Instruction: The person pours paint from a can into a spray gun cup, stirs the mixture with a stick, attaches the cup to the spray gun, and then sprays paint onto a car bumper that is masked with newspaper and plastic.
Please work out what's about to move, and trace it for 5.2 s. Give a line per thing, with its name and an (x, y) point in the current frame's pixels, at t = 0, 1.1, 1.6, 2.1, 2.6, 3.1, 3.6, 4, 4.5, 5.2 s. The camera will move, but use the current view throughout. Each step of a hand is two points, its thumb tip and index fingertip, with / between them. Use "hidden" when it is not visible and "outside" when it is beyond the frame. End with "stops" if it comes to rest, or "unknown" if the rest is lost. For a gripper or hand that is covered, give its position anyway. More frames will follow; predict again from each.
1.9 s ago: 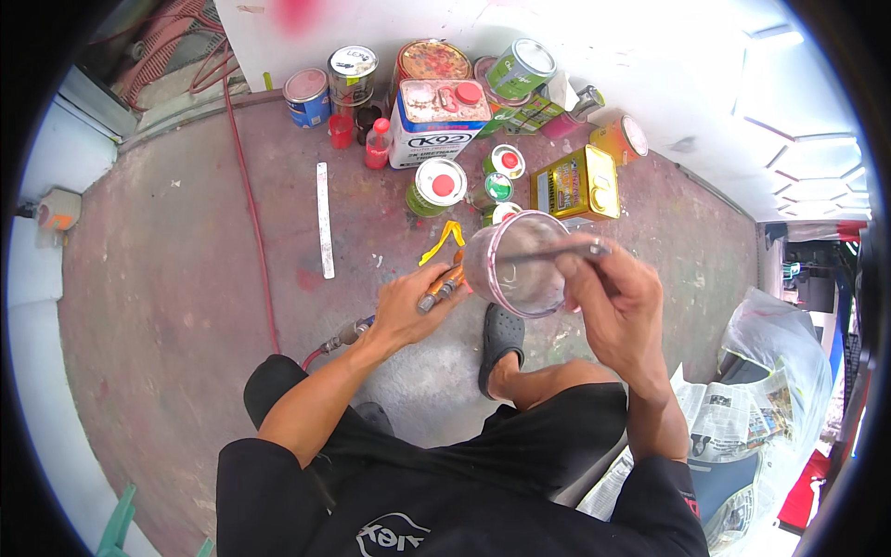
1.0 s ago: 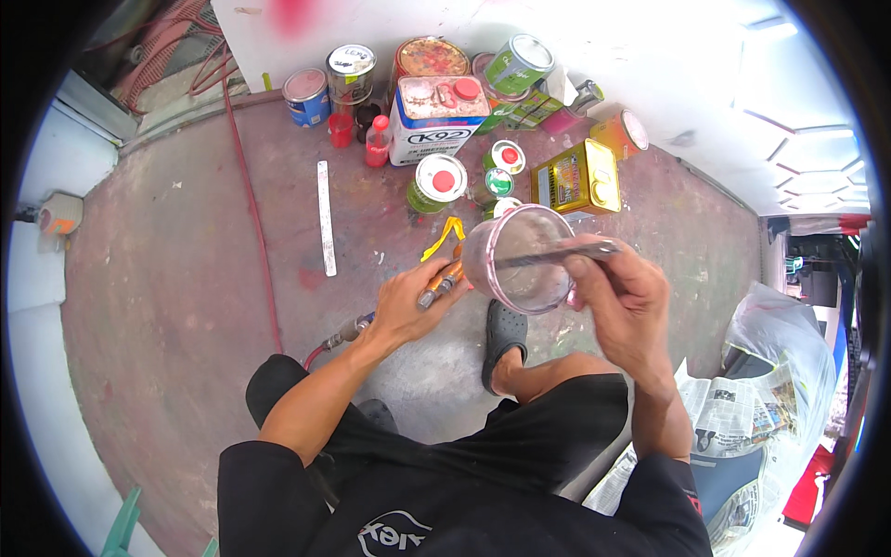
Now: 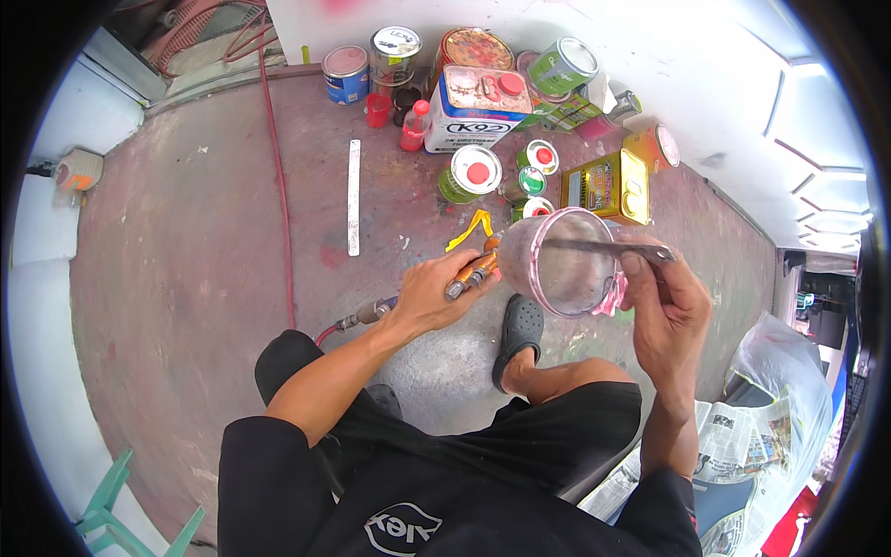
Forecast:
metal stirring stick: (606, 248) (603, 254) (592, 275) (600, 228) (609, 238) (601, 266) (592, 258) (610, 259) (589, 256) (604, 254)
left hand: (496, 283)/(483, 258) (487, 281)/(479, 256) (484, 284)/(480, 256) (485, 283)/(478, 257) (491, 282)/(479, 261) (482, 280)/(476, 253) (489, 281)/(479, 258) (487, 282)/(476, 259) (477, 280)/(474, 252) (486, 281)/(475, 257)
right hand: (618, 264)/(614, 247) (623, 269)/(618, 249) (609, 280)/(602, 261) (613, 254)/(608, 232) (625, 250)/(620, 229) (624, 276)/(617, 255) (607, 265)/(600, 246) (631, 260)/(622, 240) (611, 259)/(598, 241) (626, 257)/(618, 238)

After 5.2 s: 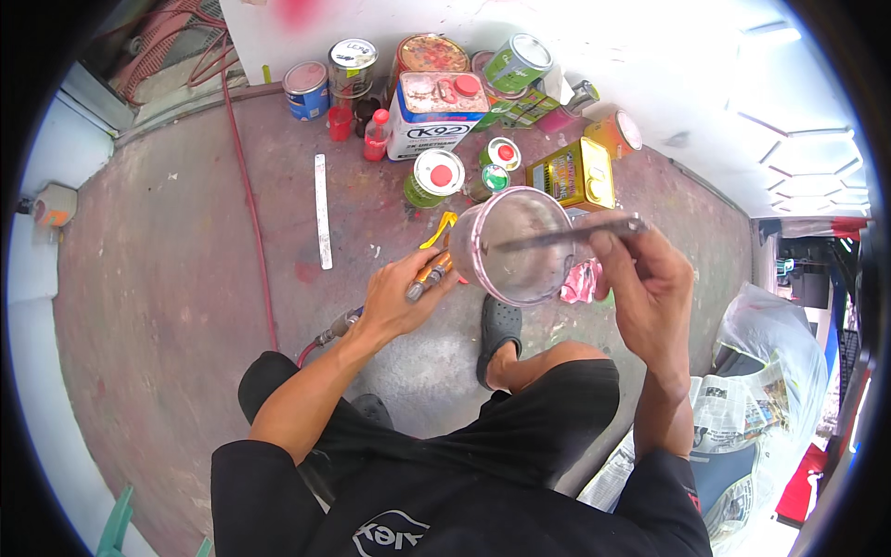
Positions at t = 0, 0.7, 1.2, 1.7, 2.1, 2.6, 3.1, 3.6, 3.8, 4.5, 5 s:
orange spray gun with paint cup: (461, 251) (457, 252) (461, 251) (448, 240) (446, 238) (436, 238) (425, 237) (394, 246) (387, 259) (343, 288) (455, 255)
metal stirring stick: (564, 235) (552, 212) (568, 241) (629, 245) (672, 238) (692, 236) (588, 153) (427, 77) (419, 75) (421, 85) (421, 85)
right hand: (586, 236)/(576, 219) (570, 224)/(562, 203) (583, 249)/(574, 232) (712, 272)/(694, 233) (765, 291)/(749, 240) (784, 302)/(784, 247) (643, 188)/(637, 182) (474, 93)/(461, 92) (455, 95)/(443, 94) (494, 253)/(511, 246) (541, 231)/(556, 225)

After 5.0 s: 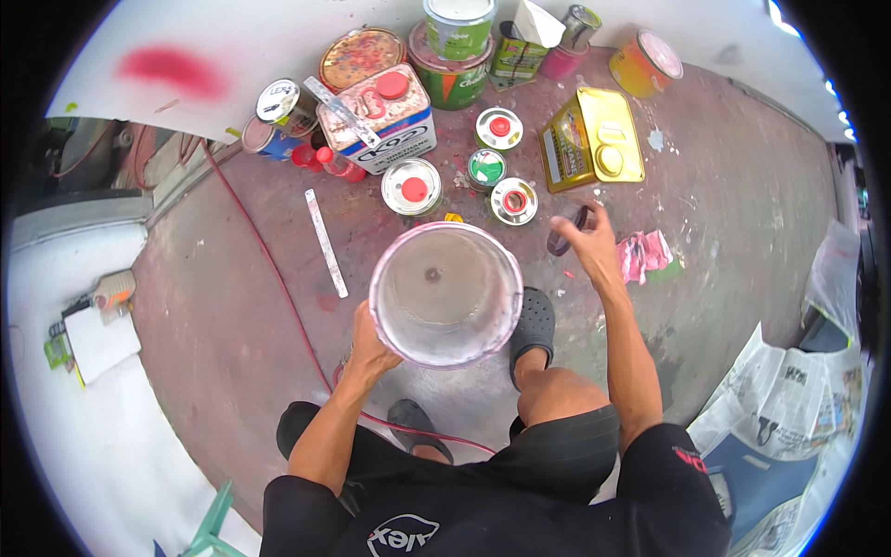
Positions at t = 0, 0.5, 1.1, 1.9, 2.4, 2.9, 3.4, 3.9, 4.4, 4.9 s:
orange spray gun with paint cup: (429, 292) (581, 412) hidden hidden outside outside outside outside outside outside
round grey paint cup lid: (565, 233) hidden hidden hidden hidden hidden hidden hidden outside outside
red air hose: (276, 272) (276, 272) (276, 272) outside outside outside outside outside outside outside
left hand: (421, 321)/(417, 290) (550, 456)/(535, 393) unknown

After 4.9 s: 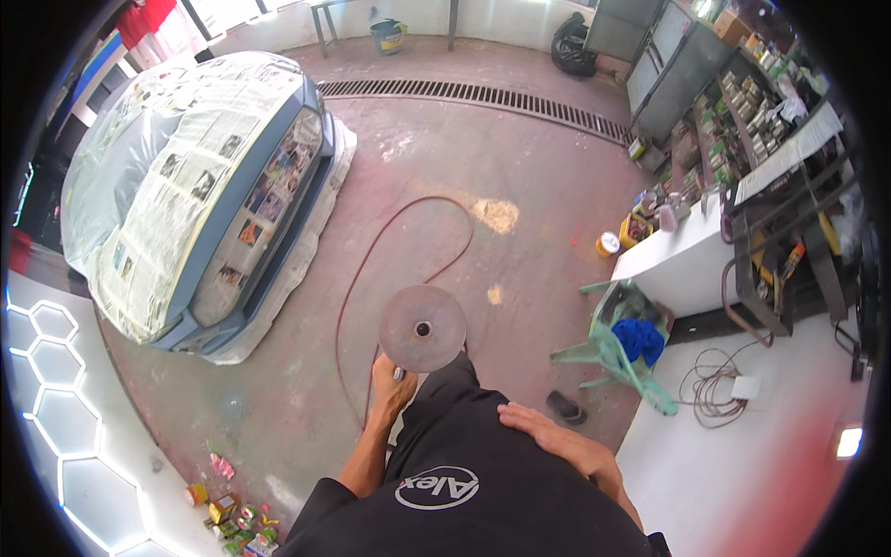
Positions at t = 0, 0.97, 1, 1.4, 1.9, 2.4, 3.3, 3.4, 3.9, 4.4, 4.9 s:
orange spray gun with paint cup: (404, 365) (602, 33) (606, 30) (627, 20) (608, 4) outside outside outside outside outside outside
round grey paint cup lid: (422, 329) (656, 34) (661, 31) (663, 10) outside outside outside outside outside outside outside
red air hose: (411, 203) outside outside (535, 9) outside outside (486, 40) (486, 53) (476, 48) (415, 28) (372, 30)
left hand: (412, 362)/(413, 352) (585, 57)/(565, 53) (584, 57)/(571, 56) (599, 45)/(605, 53) (588, 23)/(594, 30) outside/(563, 1) (491, 54)/(490, 60) (497, 65)/(496, 71) (507, 43)/(520, 45) (451, 26)/(464, 28) (397, 24)/(410, 25)
right hand: (537, 435)/(505, 417) (592, 36)/(580, 42) (599, 33)/(585, 39) (621, 15)/(611, 24) (602, 1)/(597, 11) outside outside outside outside outside outside

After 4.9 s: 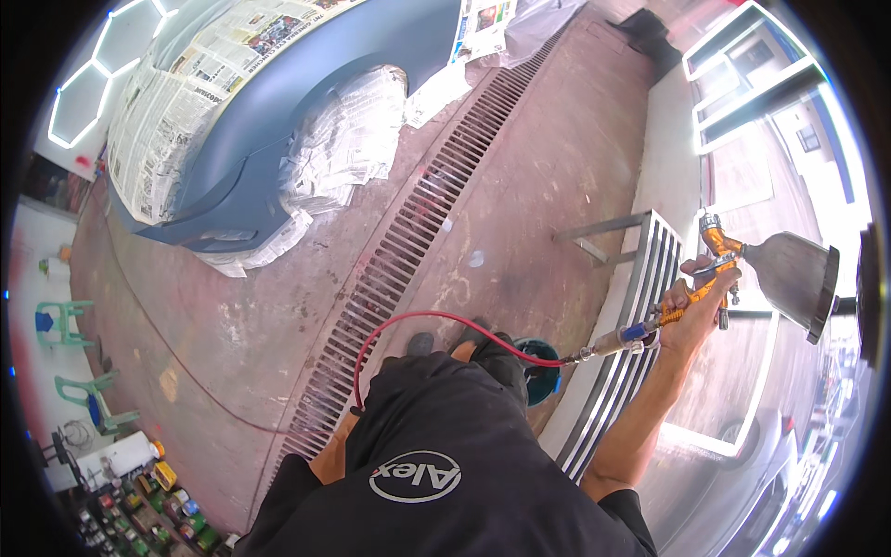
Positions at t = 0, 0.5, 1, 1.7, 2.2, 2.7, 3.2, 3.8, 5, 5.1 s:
orange spray gun with paint cup: (738, 253) (636, 75) (528, 41) (515, 50) (508, 64) (528, 11) outside (524, 0) (540, 19) (539, 18)
round grey paint cup lid: (824, 294) (708, 74) (571, 17) (536, 29) (529, 48) outside outside outside outside outside
red air hose: (365, 348) (369, 288) (424, 163) (467, 106) (467, 118) (480, 30) (498, 14) (494, 17) (484, 53) (476, 58)
left hand: (357, 406)/(355, 427) (403, 320)/(390, 336) (492, 189)/(489, 196) (525, 90)/(529, 91) (493, 99)/(490, 102) (563, 151)/(560, 167) outside outside outside (561, 1)/outside
right hand: (737, 273)/(702, 260) (643, 85)/(619, 93) (527, 47)/(518, 62) (516, 51)/(514, 63) (510, 65)/(506, 77) (534, 12)/(528, 22) outside/(523, 8) outside/(526, 10) (548, 20)/(542, 30) (549, 23)/(541, 34)

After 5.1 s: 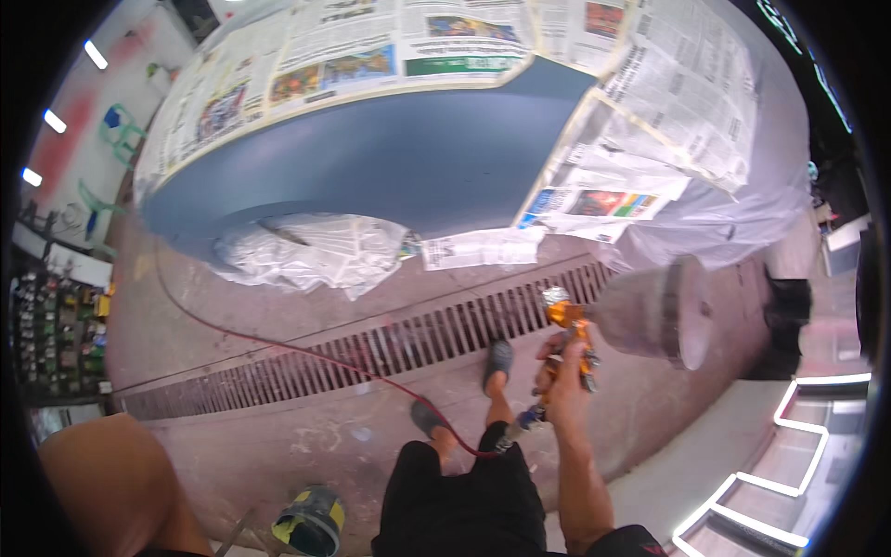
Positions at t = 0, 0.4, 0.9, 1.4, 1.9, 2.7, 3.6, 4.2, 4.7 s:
orange spray gun with paint cup: (585, 316) (574, 335) (546, 315) (560, 276) (533, 289) (516, 283) (497, 281) (509, 277) (461, 282)
round grey paint cup lid: (691, 312) (670, 328) (614, 306) (619, 265) (571, 276) (544, 275) (534, 274) (548, 272) (501, 269)
red air hose: (327, 356) (359, 365) (379, 356) (377, 362) (372, 360) (385, 366) (389, 367) stops
left hand: (441, 480)/(514, 462) (439, 491)/(506, 476) (480, 444)/(529, 420) (501, 393)/(501, 397) (412, 388)/(404, 386) (454, 388)/(441, 388) (449, 390)/(447, 390) stops
right hand: (582, 346)/(557, 349) (564, 350)/(543, 355) (541, 325)/(527, 331) (562, 288)/(544, 292) (528, 296)/(523, 298) (509, 292)/(508, 295) (491, 291)/(489, 300) (504, 288)/(500, 296) (457, 293)/(458, 299)

